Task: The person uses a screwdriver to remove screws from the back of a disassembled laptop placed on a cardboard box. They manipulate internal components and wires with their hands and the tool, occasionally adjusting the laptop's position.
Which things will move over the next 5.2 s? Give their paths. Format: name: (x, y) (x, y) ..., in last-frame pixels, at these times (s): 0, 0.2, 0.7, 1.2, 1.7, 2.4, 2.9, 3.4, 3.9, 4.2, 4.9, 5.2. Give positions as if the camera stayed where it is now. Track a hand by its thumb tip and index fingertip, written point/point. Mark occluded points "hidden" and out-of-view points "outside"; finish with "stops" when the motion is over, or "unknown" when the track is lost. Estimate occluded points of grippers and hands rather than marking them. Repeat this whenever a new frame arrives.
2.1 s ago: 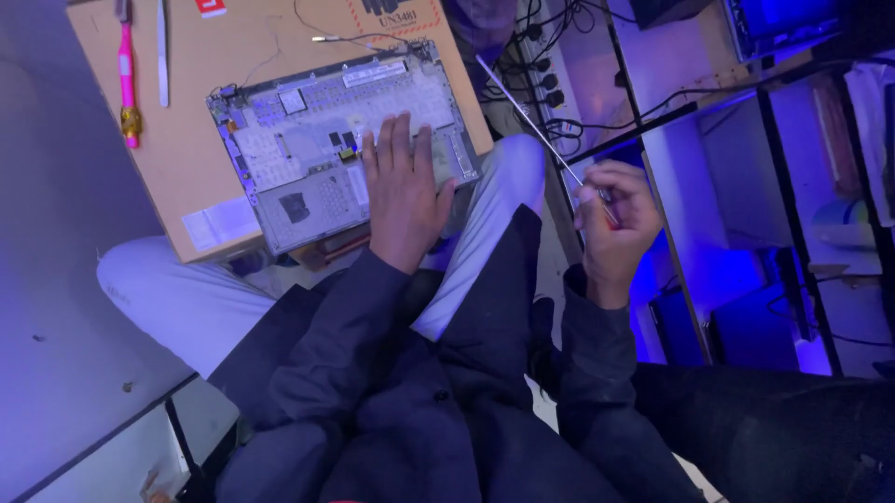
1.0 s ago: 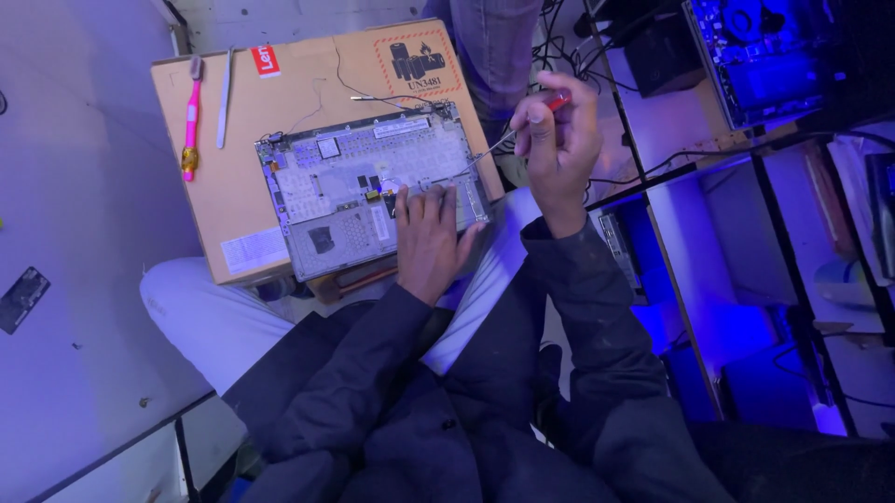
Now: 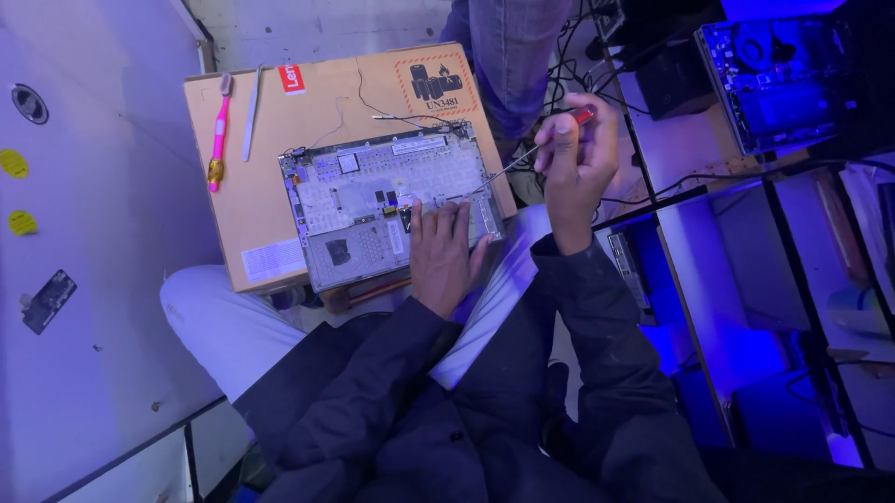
right hand: (569, 116)/(567, 100) (574, 113)/(572, 99) (578, 111)/(576, 97) (584, 109)/(581, 98) (580, 102)/(577, 93) (580, 102)/(574, 92) (553, 105)/(553, 98) (551, 110)/(550, 103) (557, 113)/(553, 107) stops

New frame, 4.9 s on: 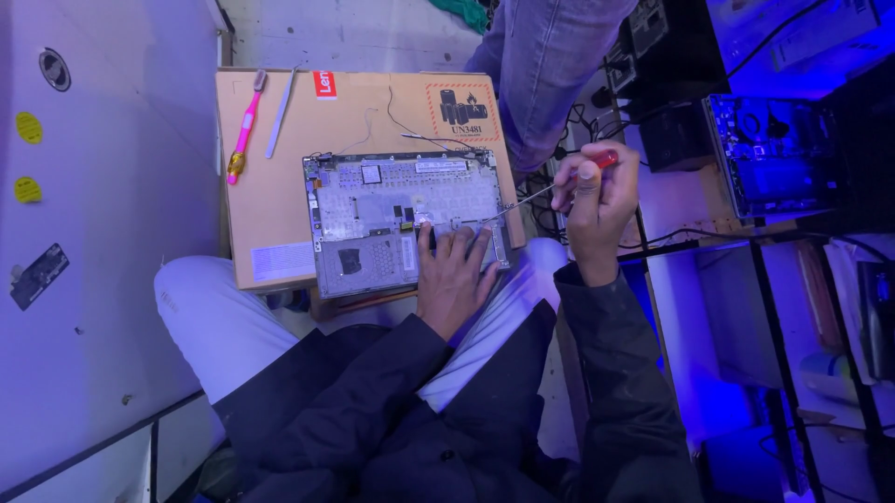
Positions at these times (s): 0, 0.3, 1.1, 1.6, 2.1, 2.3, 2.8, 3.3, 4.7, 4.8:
red-handled screwdriver: (555, 186) (554, 185) (560, 185) (556, 185) (550, 191) (546, 191) (549, 186) (548, 192) (533, 186) (535, 187)
right hand: (592, 162)/(585, 152) (589, 165)/(581, 154) (577, 164)/(573, 155) (572, 160)/(560, 154) (571, 167)/(561, 143) (570, 163)/(561, 144) (574, 166)/(567, 147) (579, 167)/(573, 151) (549, 164)/(547, 163) (547, 168)/(545, 170)

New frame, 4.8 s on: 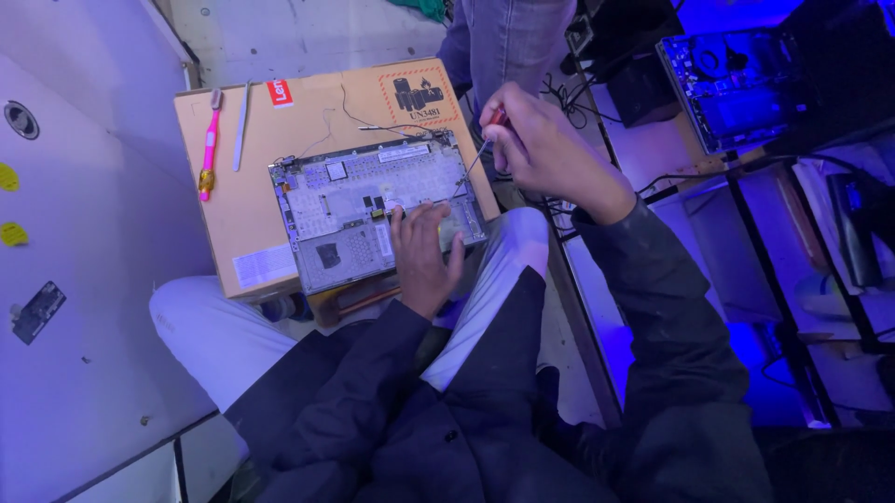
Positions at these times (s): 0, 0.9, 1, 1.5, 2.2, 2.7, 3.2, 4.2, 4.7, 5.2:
red-handled screwdriver: (482, 148) (474, 144) (475, 137) (472, 147) (476, 131) (472, 135) (484, 145) (559, 168) (551, 206) (551, 204)
left hand: (457, 232)/(450, 212) (477, 162)/(489, 170) (473, 162)/(477, 169) (466, 166)/(472, 166) (486, 158)/(464, 155) (484, 166)/(465, 160) (483, 176)/(471, 167) (448, 213)/(447, 204) (466, 232)/(471, 225) (462, 242)/(470, 232)
right hand: (490, 127)/(489, 129) (491, 147)/(482, 142) (479, 146)/(485, 135) (476, 164)/(480, 139) (465, 125)/(487, 115) (471, 126)/(463, 109) (488, 133)/(480, 97) (618, 142)/(614, 102) (602, 195)/(595, 161) (603, 191)/(595, 159)

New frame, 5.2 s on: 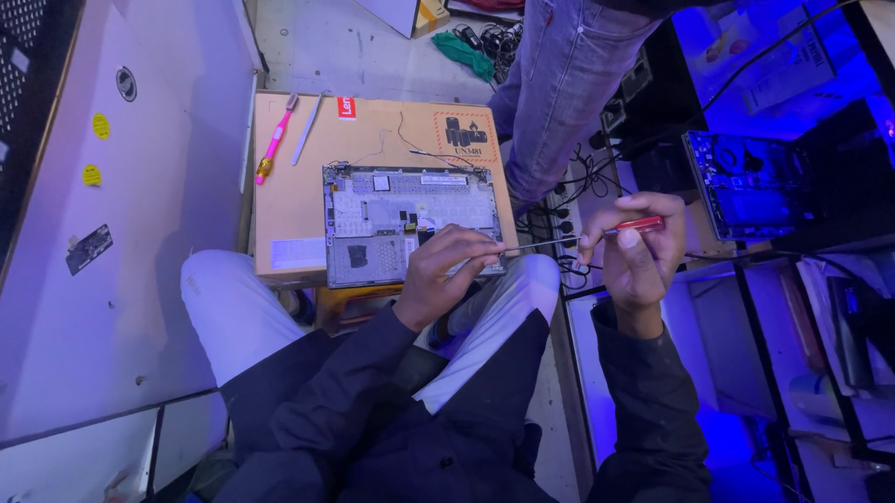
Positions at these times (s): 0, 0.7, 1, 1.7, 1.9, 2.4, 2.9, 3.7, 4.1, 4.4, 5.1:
red-handled screwdriver: (580, 238) (513, 236) (494, 196) (481, 176) (473, 174) (467, 172) (447, 175) (414, 189) (406, 191) (416, 198) (398, 186)
left hand: (493, 257)/(503, 249) (413, 266)/(410, 251) (415, 251)/(413, 225) (428, 265)/(419, 244) (429, 265)/(420, 244) (429, 265)/(419, 243) (430, 266)/(419, 244) (397, 254)/(400, 246) (407, 204)/(417, 197) (416, 212)/(417, 201) (416, 212)/(407, 210)
right hand: (629, 234)/(626, 206) (553, 220)/(569, 189) (529, 183)/(551, 154) (493, 173)/(506, 147) (483, 169)/(493, 145) (478, 165)/(485, 143) (432, 170)/(452, 158) (428, 180)/(440, 188) (399, 184)/(394, 170) (394, 203)/(385, 163) (368, 176)/(376, 155)

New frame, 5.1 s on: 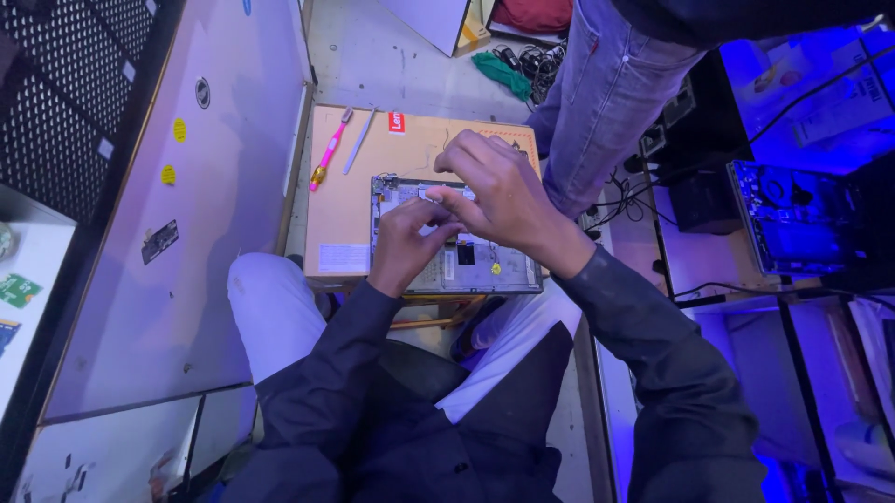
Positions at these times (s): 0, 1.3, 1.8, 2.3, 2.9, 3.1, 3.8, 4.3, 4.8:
red-handled screwdriver: (450, 200) (512, 213) (561, 234) (587, 269) (537, 256) (507, 232) (481, 206) (483, 204) (453, 189)
left hand: (461, 226)/(453, 223) (442, 243)/(435, 215) (442, 253)/(445, 246) (501, 285)/(509, 278) (454, 291)/(445, 271) (440, 285)/(409, 252) (446, 283)/(420, 249) (445, 283)/(419, 249) (442, 280)/(409, 253)
right hand: (429, 190)/(435, 170) (515, 189)/(511, 199) (622, 209)/(598, 212) (638, 261)/(610, 252) (594, 240)/(573, 228) (549, 216)/(540, 207) (514, 187)/(505, 181) (509, 187)/(502, 181) (456, 175)/(463, 173)

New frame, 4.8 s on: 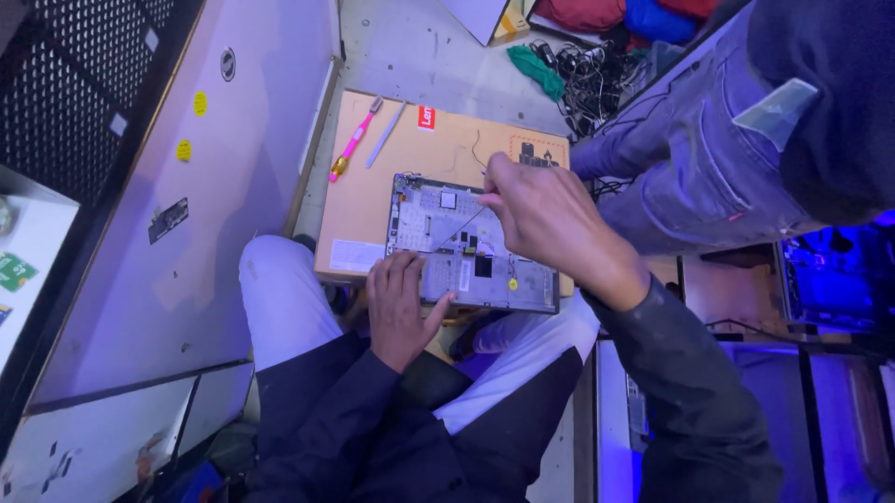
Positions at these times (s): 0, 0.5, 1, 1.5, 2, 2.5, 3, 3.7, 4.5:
red-handled screwdriver: (481, 210) (468, 227) (463, 234) (465, 241) (467, 217) (426, 204) (454, 214) (508, 229) (546, 265)
left hand: (454, 294)/(423, 261) (437, 291)/(410, 247) (436, 283)/(418, 242) (450, 265)/(455, 232) (470, 231)/(471, 227) (439, 233)/(447, 225) (453, 237)/(461, 229) (437, 272)/(431, 234) (452, 285)/(465, 272)
right hand: (485, 195)/(493, 193) (456, 217)/(489, 200) (468, 205)/(480, 210) (463, 220)/(430, 211) (463, 206)/(452, 177) (425, 177)/(434, 181) (449, 197)/(472, 188) (536, 199)/(528, 193) (603, 258)/(586, 240)

